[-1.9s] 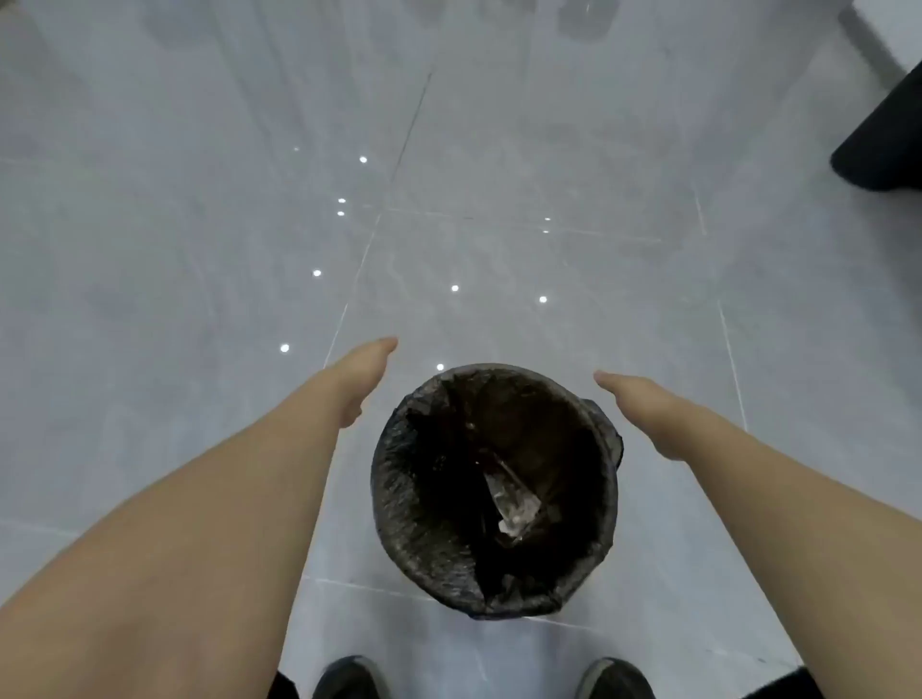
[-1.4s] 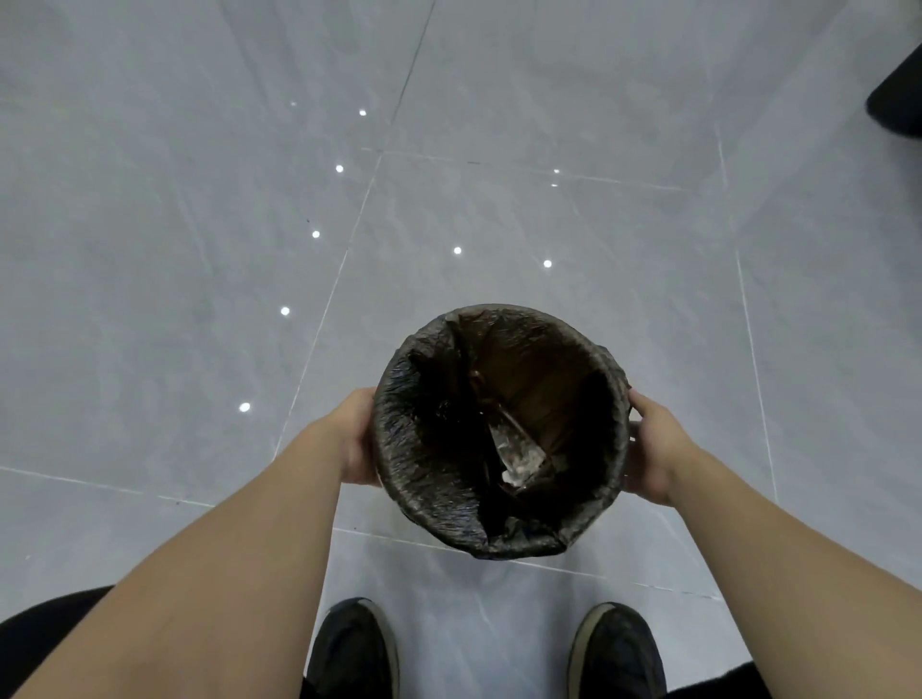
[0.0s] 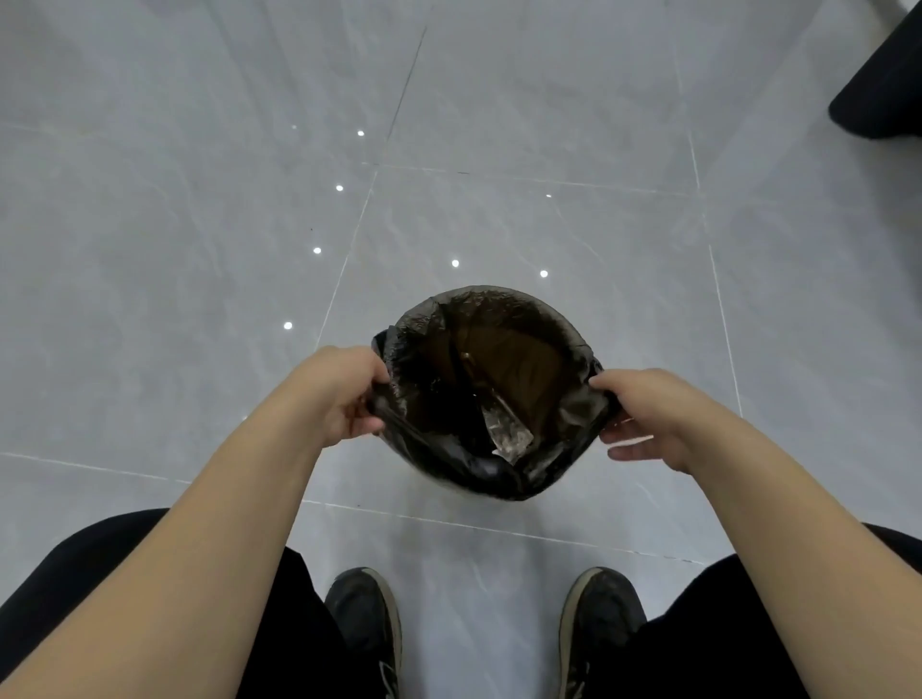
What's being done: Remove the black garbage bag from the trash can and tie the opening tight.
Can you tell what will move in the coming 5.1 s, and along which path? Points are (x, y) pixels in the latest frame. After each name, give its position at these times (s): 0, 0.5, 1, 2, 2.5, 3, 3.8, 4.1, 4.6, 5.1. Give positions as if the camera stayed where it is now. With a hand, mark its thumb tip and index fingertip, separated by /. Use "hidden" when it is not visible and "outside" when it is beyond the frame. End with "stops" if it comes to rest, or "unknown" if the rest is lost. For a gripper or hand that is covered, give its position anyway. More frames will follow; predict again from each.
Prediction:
black garbage bag: (490, 393) (492, 354) (482, 142) (325, 285) (348, 277) (358, 270) (363, 347) (347, 233) (371, 323) (315, 259)
left hand: (379, 382)/(380, 384) (371, 241)/(382, 248) outside (203, 343)/(208, 362) (340, 322)/(303, 259) (283, 279)/(283, 275) (302, 328)/(299, 332) (255, 204)/(218, 182) (302, 389)/(296, 387) (226, 289)/(217, 275)
right hand: (592, 387)/(587, 409) (598, 234)/(597, 242) outside (463, 231)/(462, 244) (434, 180)/(405, 166) (378, 218)/(387, 154) (451, 295)/(481, 281) (434, 155)/(432, 175) (454, 279)/(489, 282) (359, 153)/(349, 166)

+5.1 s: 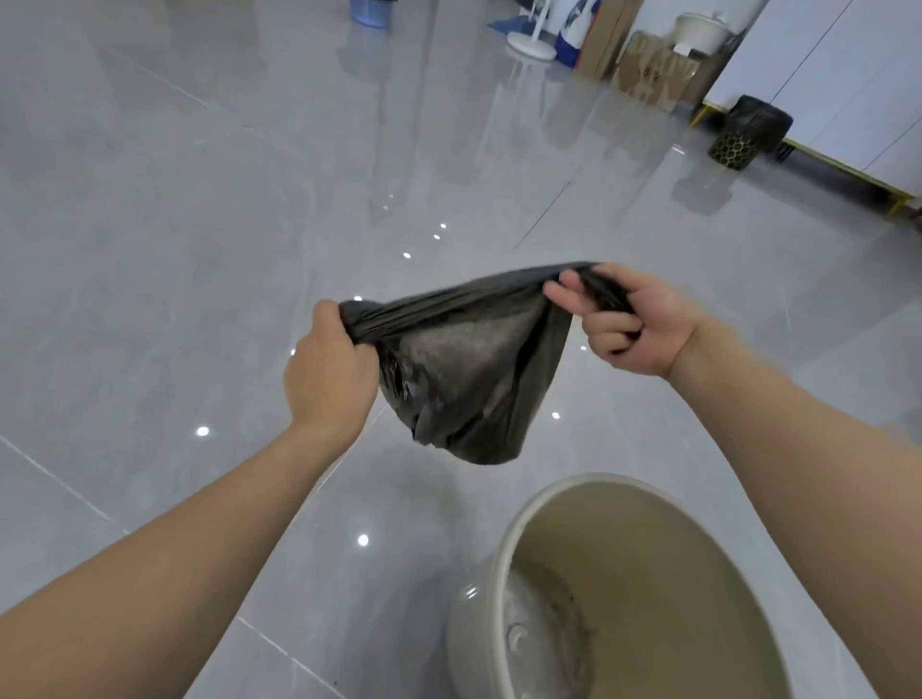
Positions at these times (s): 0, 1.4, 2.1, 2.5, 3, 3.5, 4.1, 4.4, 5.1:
black garbage bag: (473, 363) (517, 428) (457, 453) (481, 447) (481, 455) (475, 435) (477, 446) (494, 451) (484, 452)
left hand: (347, 346)/(347, 327) (452, 437)/(433, 442) (414, 377)/(416, 377) (439, 365)/(448, 370) (448, 362)/(450, 366) (449, 355)/(453, 368) (475, 359)/(488, 386) (499, 423)/(490, 418) (465, 408)/(499, 407)
right hand: (584, 278)/(571, 286) (564, 350)/(545, 338) (465, 438)/(461, 435) (500, 422)/(484, 428) (489, 435)/(488, 436) (519, 384)/(508, 395) (514, 407)/(508, 412) (499, 391)/(487, 412) (507, 394)/(506, 406)

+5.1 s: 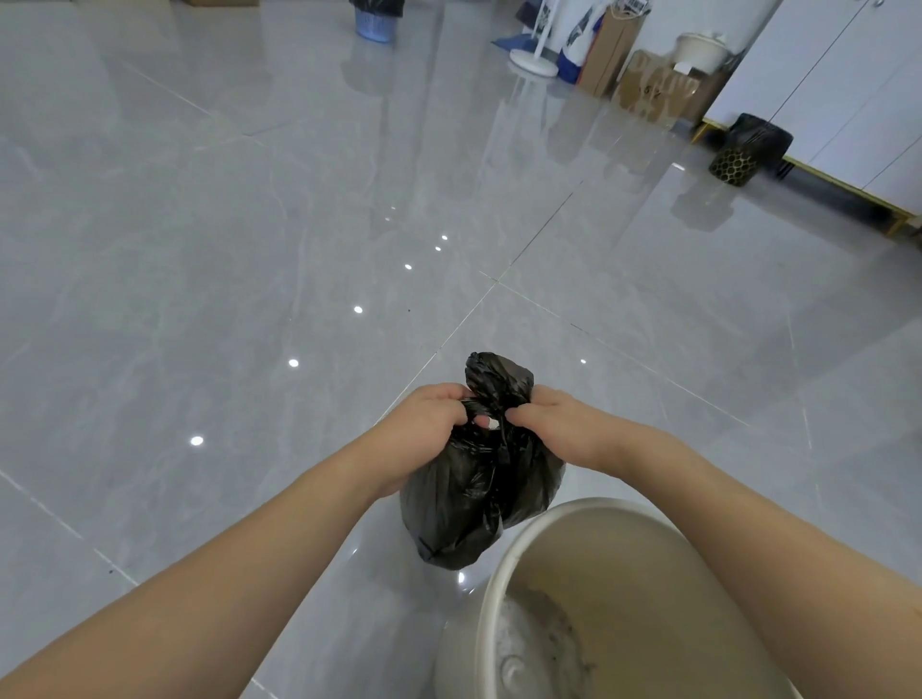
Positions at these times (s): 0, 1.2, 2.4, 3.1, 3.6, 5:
black garbage bag: (478, 473) (483, 476) (492, 462) (455, 492) (458, 475) (445, 446)
left hand: (459, 426)/(495, 425) (456, 405)/(478, 393) (428, 392)/(427, 405) (347, 428)/(357, 429) (427, 419)/(398, 432) (424, 405)/(417, 417)
right hand: (504, 411)/(502, 424) (509, 417)/(501, 418) (547, 375)/(530, 410) (510, 413)/(560, 459) (513, 398)/(529, 432) (464, 426)/(466, 433)

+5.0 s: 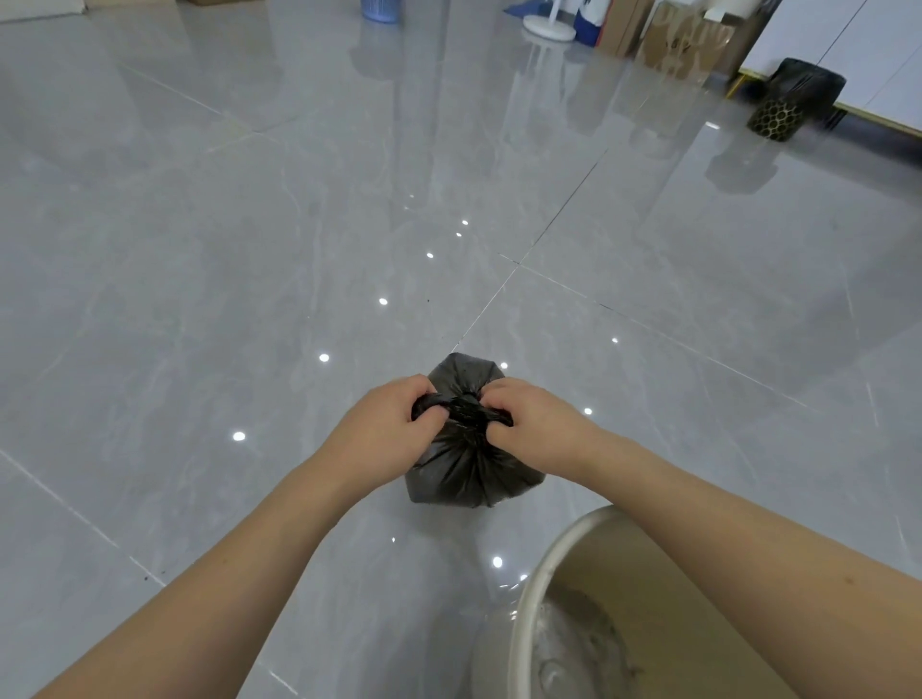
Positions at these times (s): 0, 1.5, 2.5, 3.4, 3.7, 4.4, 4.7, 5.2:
black garbage bag: (468, 447) (476, 480) (470, 474) (496, 461) (484, 463) (483, 461) (489, 444) (479, 452)
left hand: (444, 404)/(437, 418) (464, 396)/(440, 355) (451, 399)/(456, 394) (472, 422)/(472, 410) (466, 412)/(470, 413) (477, 415)/(468, 401) (475, 402)/(467, 405) (473, 389)/(472, 397)
right hand: (489, 424)/(490, 431) (503, 387)/(491, 382) (506, 405)/(483, 408) (522, 404)/(530, 404) (515, 398)/(518, 409) (518, 379)/(498, 377) (535, 374)/(511, 371) (541, 386)/(516, 380)

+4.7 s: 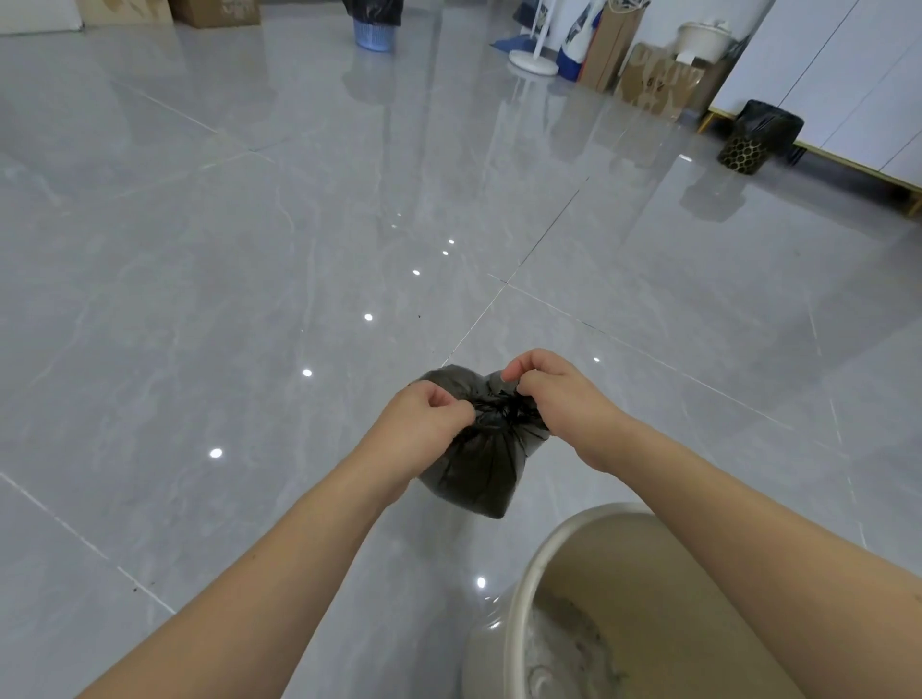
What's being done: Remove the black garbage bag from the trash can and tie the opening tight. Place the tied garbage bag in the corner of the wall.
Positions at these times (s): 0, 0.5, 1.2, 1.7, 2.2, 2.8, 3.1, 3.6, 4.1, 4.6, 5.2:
black garbage bag: (483, 450) (473, 457) (512, 413) (795, 408) outside hidden hidden hidden hidden outside outside
left hand: (470, 410)/(462, 413) (468, 398)/(467, 405) (468, 356)/(472, 381) (773, 343)/(774, 346) outside unknown
right hand: (526, 384)/(504, 381) (530, 396)/(508, 390) (616, 372)/(614, 387) (895, 388)/(866, 411) outside unknown

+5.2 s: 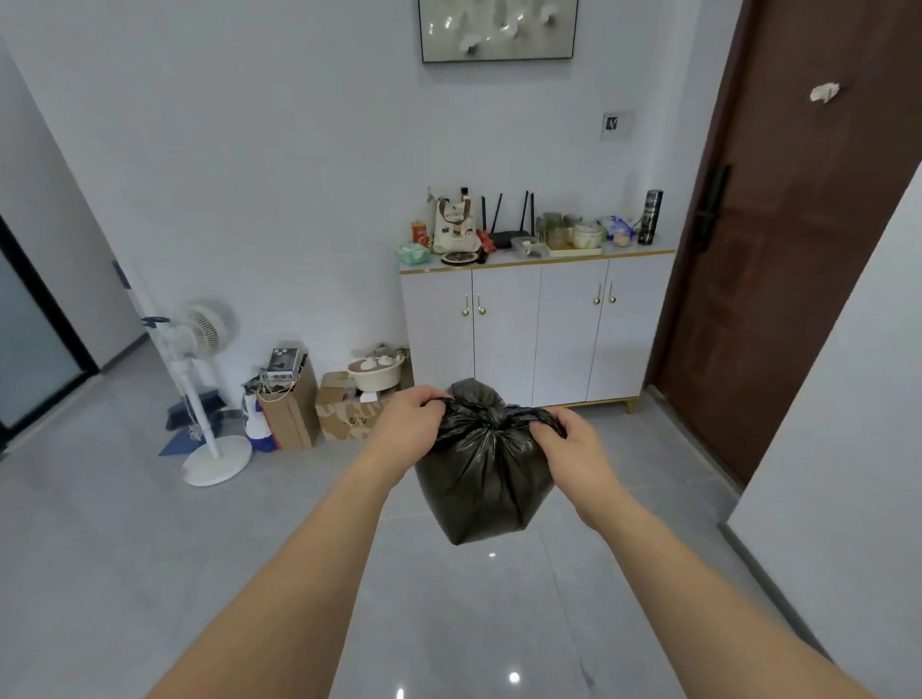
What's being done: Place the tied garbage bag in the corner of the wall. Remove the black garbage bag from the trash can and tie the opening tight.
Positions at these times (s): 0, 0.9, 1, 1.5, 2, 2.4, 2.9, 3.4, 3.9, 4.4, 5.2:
black garbage bag: (486, 468) (510, 297) (526, 289) (649, 305) (683, 340) (767, 380) (808, 592) (823, 688) (819, 685) (807, 650) (807, 650)
left hand: (438, 402)/(459, 400) (494, 261)/(505, 262) (512, 258)/(524, 258) (672, 280)/(681, 286) (719, 316)/(722, 319) (782, 352)/(790, 358) (804, 563)/(806, 574) (828, 661)/(824, 671) (831, 661)/(838, 652) (864, 559)/(879, 554) (816, 292)/(829, 277)
right hand: (535, 421)/(525, 421) (538, 271)/(535, 272) (555, 268)/(552, 270) (692, 310)/(692, 310) (740, 348)/(740, 348) (829, 395)/(826, 394) (852, 612)/(849, 602) outside outside (886, 592)/(921, 607) (854, 320)/(890, 313)

